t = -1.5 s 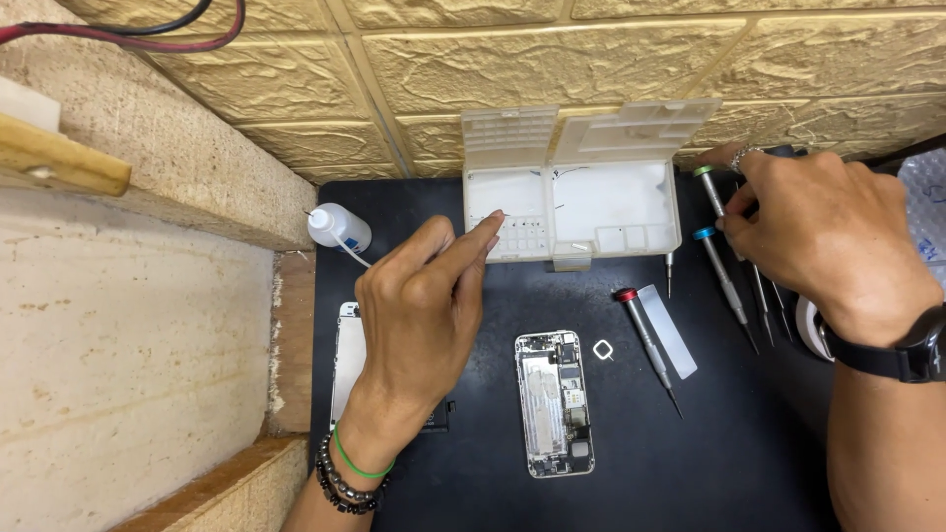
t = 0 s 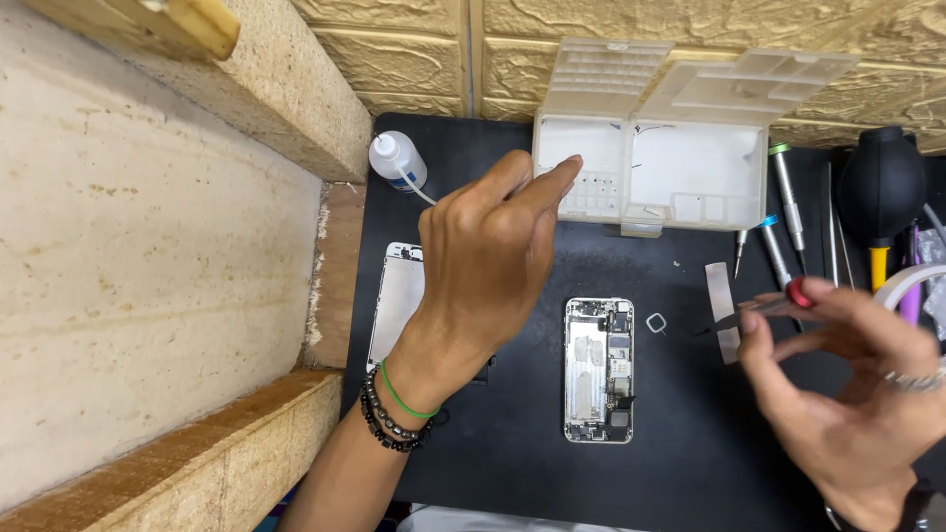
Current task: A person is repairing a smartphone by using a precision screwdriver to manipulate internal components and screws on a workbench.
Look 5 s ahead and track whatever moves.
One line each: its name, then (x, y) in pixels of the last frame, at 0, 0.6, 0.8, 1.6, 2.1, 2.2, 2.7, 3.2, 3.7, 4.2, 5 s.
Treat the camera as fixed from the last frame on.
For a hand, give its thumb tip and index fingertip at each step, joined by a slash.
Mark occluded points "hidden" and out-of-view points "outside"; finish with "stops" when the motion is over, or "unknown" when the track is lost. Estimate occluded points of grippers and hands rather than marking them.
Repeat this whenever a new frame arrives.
red-capped precision screwdriver: (760, 310) (869, 197) (783, 139) (702, 139) (781, 181) (773, 191) (776, 197) (781, 197) (769, 199) (838, 243) (820, 259)
tiny screw: hidden hidden hidden (613, 188) (663, 249) (664, 255) (655, 266) (661, 264) (667, 264) (650, 266) (635, 263)
left hand: (527, 188)/(575, 161) (539, 186)/(577, 163) (529, 185)/(574, 160) (528, 181)/(572, 156) (647, 267)/(659, 226) (665, 275)/(666, 241) (683, 284)/(672, 268) (680, 275)/(664, 268) (680, 272)/(668, 276) (632, 242)/(636, 268) (629, 243)/(630, 270)
right hand: (747, 315)/(819, 281) (812, 198)/(847, 210) (752, 136)/(896, 103) (680, 144)/(791, 101) (778, 180)/(875, 133) (777, 190)/(857, 140) (769, 202)/(851, 144) (772, 198)/(864, 146) (765, 201)/(837, 153) (793, 228)/outside (763, 244)/(930, 241)

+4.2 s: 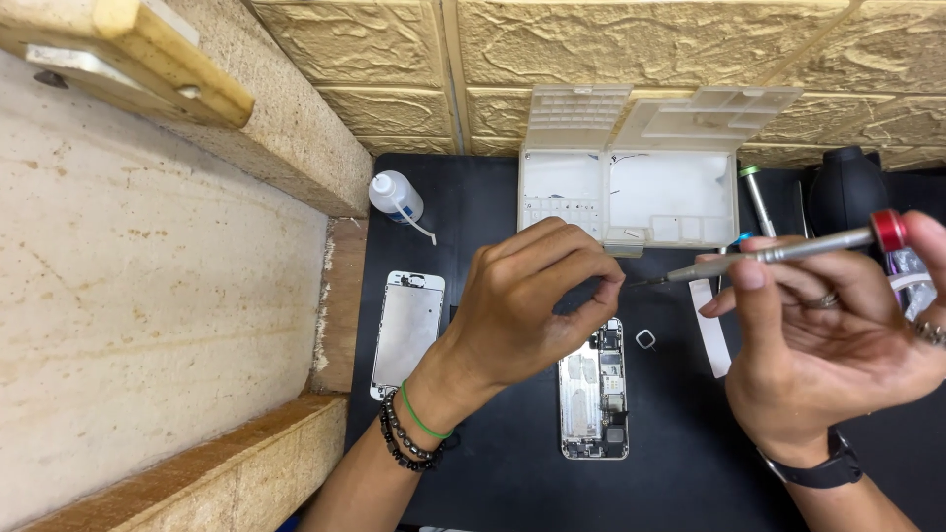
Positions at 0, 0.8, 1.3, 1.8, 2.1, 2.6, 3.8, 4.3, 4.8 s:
red-capped precision screwdriver: (776, 256) (761, 271) (755, 272) (752, 281) (726, 318) (697, 326) (695, 318) (684, 315) (677, 315)
left hand: (604, 262)/(607, 285) (601, 263)/(602, 287) (605, 264)/(603, 284) (581, 289)/(583, 274) (566, 324)/(574, 297) (538, 318)/(535, 327) (530, 329)/(542, 314) (529, 328)/(537, 318) (528, 328)/(533, 318)
right hand: (750, 244)/(901, 218) (724, 260)/(861, 251) (719, 261)/(869, 253) (725, 269)/(856, 260) (691, 311)/(778, 305) (667, 324)/(768, 327) (663, 314)/(763, 315) (654, 313)/(743, 310) (646, 315)/(733, 308)

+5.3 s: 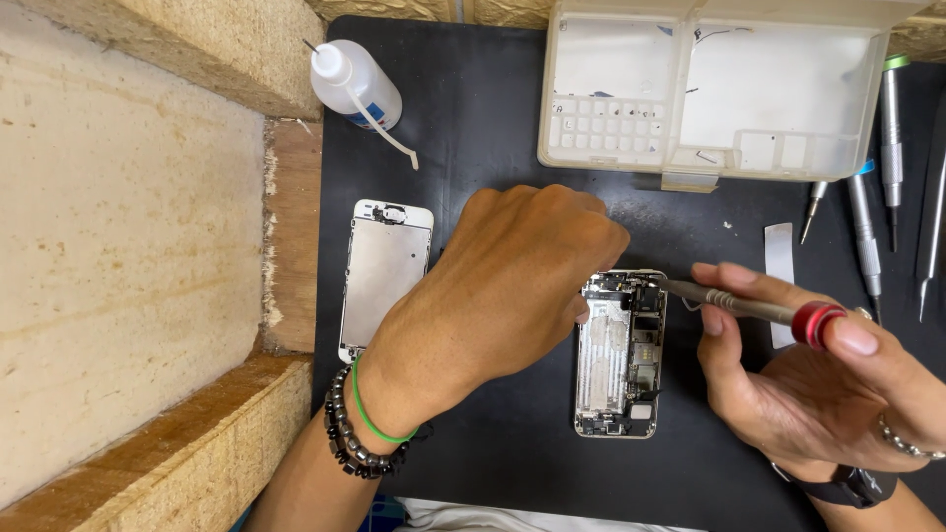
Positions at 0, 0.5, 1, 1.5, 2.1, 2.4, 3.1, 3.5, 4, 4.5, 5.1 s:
red-capped precision screwdriver: (748, 306) (728, 309) (725, 299) (718, 300) (717, 311) (720, 303) (764, 292) (756, 287) (739, 300) (748, 294) (737, 300)
left hand: (540, 285)/(555, 281) (541, 287)/(554, 282) (539, 284)/(554, 282) (534, 282)/(554, 282) (536, 283)/(558, 281) (546, 286)/(582, 273) (547, 290)/(574, 277) (540, 284)/(561, 281) (536, 281)/(559, 281) (538, 283)/(555, 282) (541, 285)/(570, 279)
right hand: (710, 304)/(844, 311) (715, 316)/(761, 304) (695, 295)/(722, 285) (682, 312)/(708, 294) (669, 303)/(734, 305) (686, 319)/(764, 291) (685, 278)/(754, 304) (684, 272)/(749, 279) (683, 299)/(780, 292) (705, 299)/(723, 274) (699, 296)/(746, 255)

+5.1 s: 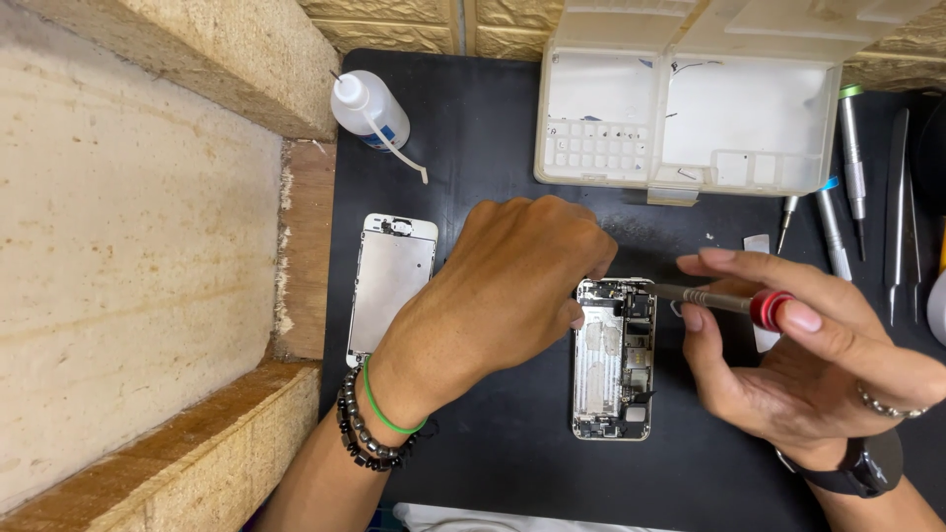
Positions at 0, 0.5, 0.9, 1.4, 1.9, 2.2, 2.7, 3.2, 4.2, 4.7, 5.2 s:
red-capped precision screwdriver: (715, 300) (726, 307) (726, 301) (736, 300) (802, 272) (802, 274) (795, 374) (760, 412) (737, 425) (735, 429) (739, 418)
left hand: (536, 289)/(563, 283) (534, 275)/(576, 282) (573, 293)/(587, 282) (582, 295)/(589, 281) (629, 310)/(614, 274) (636, 293)/(624, 284) (595, 275)/(576, 294) (600, 319)/(591, 336) (598, 313)/(594, 339) (597, 319)/(596, 340) (607, 317)/(598, 341)
right hand: (682, 298)/(721, 258) (675, 299)/(715, 298) (680, 295)/(710, 285) (689, 279)/(709, 298) (762, 260)/(817, 276) (765, 257)/(789, 296) (751, 361)/(899, 357) (722, 394)/(815, 424) (696, 425)/(717, 397) (703, 424)/(728, 403) (688, 397)/(802, 433)

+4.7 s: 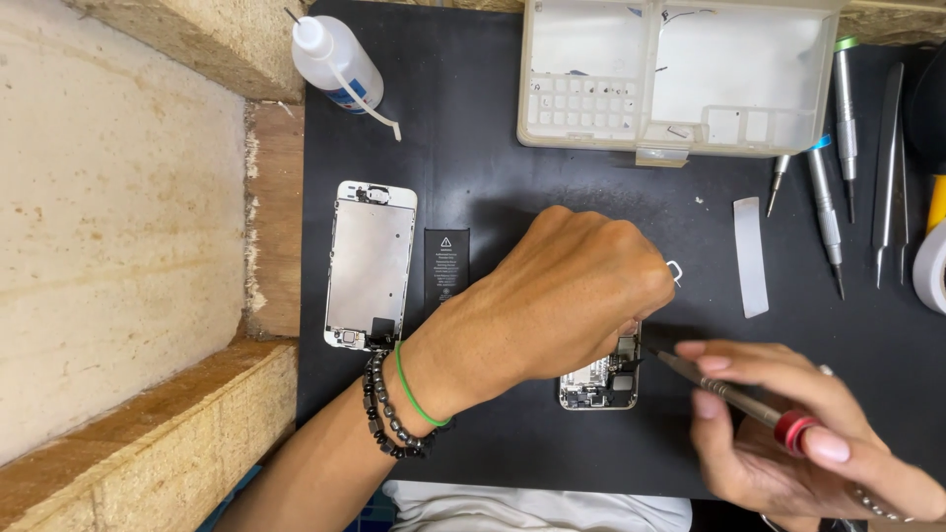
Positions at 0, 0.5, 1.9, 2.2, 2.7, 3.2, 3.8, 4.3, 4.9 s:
red-capped precision screwdriver: (732, 396) (737, 385) (746, 377) (756, 379) (823, 313) (767, 268) (742, 264) (729, 267) (714, 283)
left hand: (591, 289)/(591, 310) (601, 287)/(593, 312) (610, 297)/(593, 315) (589, 272)/(582, 300) (542, 231)/(540, 264) (525, 223)/(538, 250) (518, 235)/(541, 253) (522, 227)/(540, 254) (529, 226)/(540, 253)
right hand: (698, 393)/(725, 371) (684, 366)/(802, 397) (685, 358)/(843, 410) (694, 363)/(856, 388) (737, 280)/outside (710, 248)/(889, 266) (694, 253)/(833, 269) (678, 249)/(825, 274) (671, 275)/(697, 270)

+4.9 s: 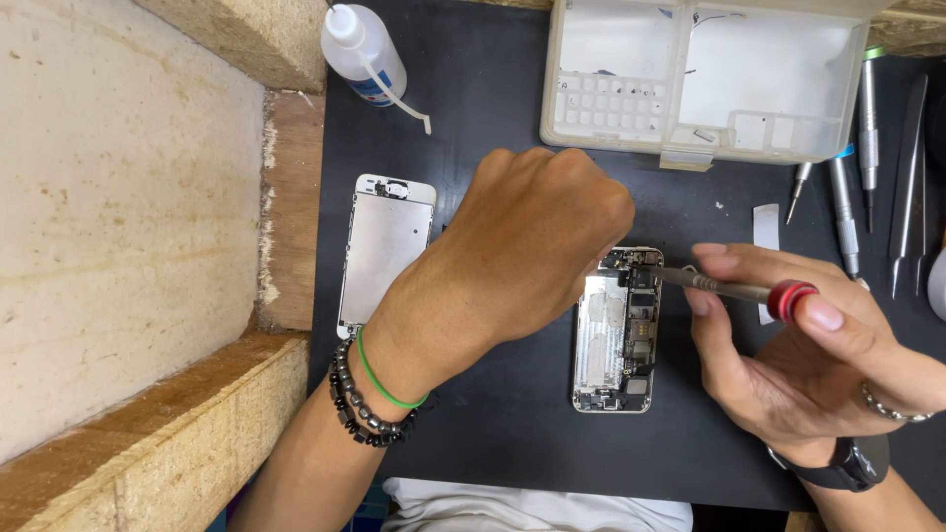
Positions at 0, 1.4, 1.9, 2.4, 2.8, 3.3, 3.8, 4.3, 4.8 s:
red-capped precision screwdriver: (730, 288) (727, 284) (728, 285) (721, 280) (724, 272) (728, 277) (733, 269) (730, 279) (841, 254)
left hand: (545, 225)/(557, 253) (538, 228)/(553, 256) (539, 225)/(553, 257) (534, 233)/(554, 258) (533, 236)/(553, 258) (538, 231)/(552, 259) (550, 233)/(559, 259) (572, 233)/(567, 267) (586, 248)/(595, 265)
right hand: (687, 279)/(714, 274) (737, 290)/(701, 279) (678, 276)/(700, 278) (692, 293)/(770, 274) (674, 273)/(782, 269) (674, 273)/(789, 276) (692, 272)/(793, 257) (669, 270)/(782, 270) (787, 237)/outside

